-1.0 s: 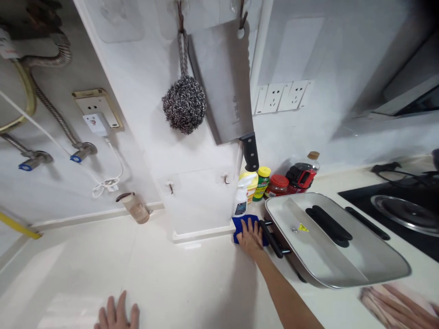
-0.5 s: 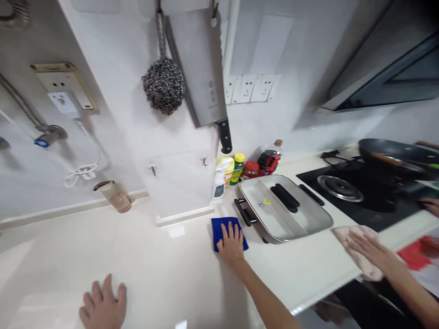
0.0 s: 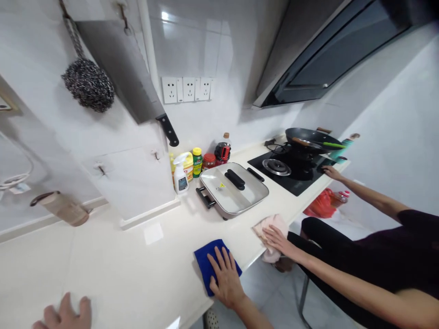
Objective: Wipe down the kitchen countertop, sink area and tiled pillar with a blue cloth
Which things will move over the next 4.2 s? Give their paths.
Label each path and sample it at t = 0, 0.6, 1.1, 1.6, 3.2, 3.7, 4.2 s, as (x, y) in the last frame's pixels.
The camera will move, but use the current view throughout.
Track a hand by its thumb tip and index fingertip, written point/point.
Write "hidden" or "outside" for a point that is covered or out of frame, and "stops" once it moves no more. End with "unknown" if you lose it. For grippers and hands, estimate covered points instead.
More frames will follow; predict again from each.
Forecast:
blue cloth: (216, 265) (238, 263) (166, 314) (129, 327) (194, 210) (193, 210) (153, 265)
left hand: (83, 300)/(66, 292) (80, 305)/(65, 301) (80, 309)/(68, 302) (77, 315)/(71, 304) unknown
right hand: (213, 279)/(208, 254) (233, 274)/(234, 255) outside/(156, 302) outside/(118, 313) (188, 211)/(187, 202) (185, 212)/(186, 203) (138, 273)/(144, 254)

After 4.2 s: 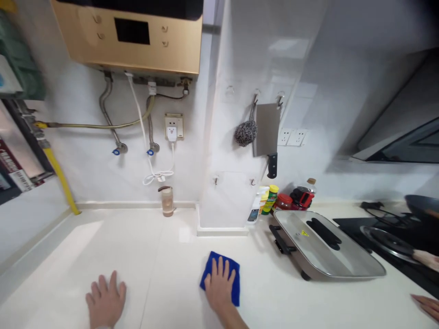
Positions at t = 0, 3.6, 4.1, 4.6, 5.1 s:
blue cloth: (221, 277) (202, 327) outside (174, 322) (220, 287)
left hand: (120, 285)/(113, 275) outside/(222, 327) outside unknown
right hand: (207, 276)/(213, 261) outside/(262, 322) outside/(261, 320) stops

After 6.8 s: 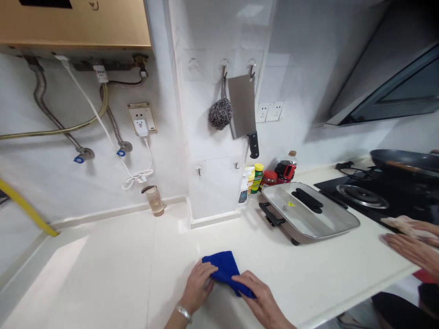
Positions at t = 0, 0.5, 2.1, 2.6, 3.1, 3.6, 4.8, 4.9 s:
blue cloth: (225, 271) (234, 247) (206, 276) (207, 278) (211, 284) (223, 284) (248, 234) (250, 231)
left hand: (209, 281)/(217, 272) (202, 248)/(207, 242) (193, 266)/(197, 267) (192, 276)/(191, 263) (200, 283)/(198, 276) (214, 272)/(216, 258) (167, 256)/(160, 246) (167, 256)/(160, 246)
right hand: (242, 291)/(232, 281) (257, 257)/(249, 249) (206, 285)/(198, 271) (220, 262)/(222, 254) (220, 268)/(220, 267) (237, 279)/(242, 288) (236, 234)/(236, 223) (237, 232)/(238, 221)

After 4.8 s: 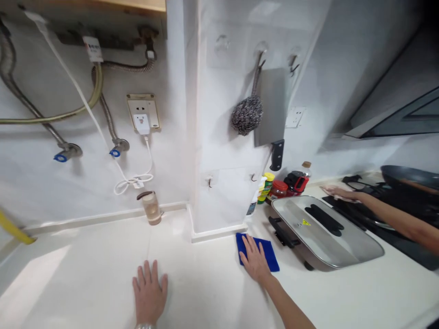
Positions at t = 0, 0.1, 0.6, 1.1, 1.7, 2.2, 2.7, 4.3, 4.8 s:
blue cloth: (257, 252) (259, 249) (205, 262) (233, 312) (276, 278) (263, 236) (263, 239) (260, 235) (260, 232)
right hand: (243, 252)/(243, 238) (244, 248)/(245, 236) (186, 273)/(191, 253) outside/(214, 310) (264, 283)/(262, 264) (254, 234)/(257, 226) (252, 237)/(256, 227) (256, 238)/(249, 225) (254, 236)/(248, 223)

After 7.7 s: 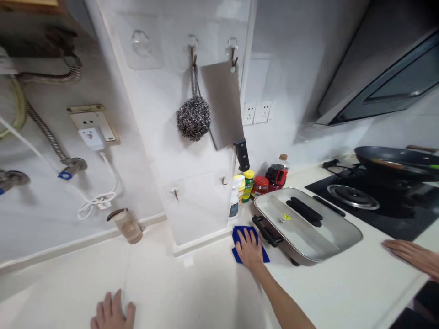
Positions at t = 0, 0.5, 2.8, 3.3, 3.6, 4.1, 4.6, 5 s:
blue cloth: (249, 244) (247, 308) (255, 293) (250, 247) (242, 233) (245, 256) outside outside
right hand: (240, 244)/(239, 231) (246, 317)/(243, 292) (251, 297)/(241, 275) (245, 249)/(242, 235) (239, 235)/(234, 224) (239, 260)/(237, 243) outside outside/(176, 323)

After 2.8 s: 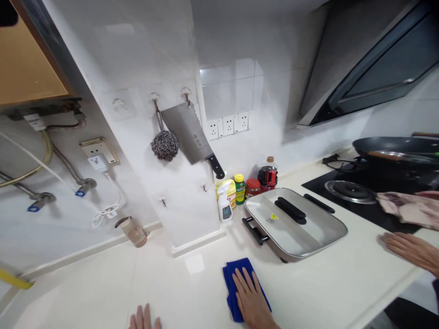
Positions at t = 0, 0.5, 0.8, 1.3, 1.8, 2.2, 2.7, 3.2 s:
blue cloth: (244, 289) (243, 248) (238, 235) (238, 256) outside (190, 324) (163, 268) (164, 246)
right hand: (241, 292)/(232, 273) (239, 250)/(236, 237) (234, 237)/(230, 227) (232, 260)/(231, 244) outside/(181, 324) outside/(175, 314) (159, 275)/(157, 261) (160, 249)/(161, 238)

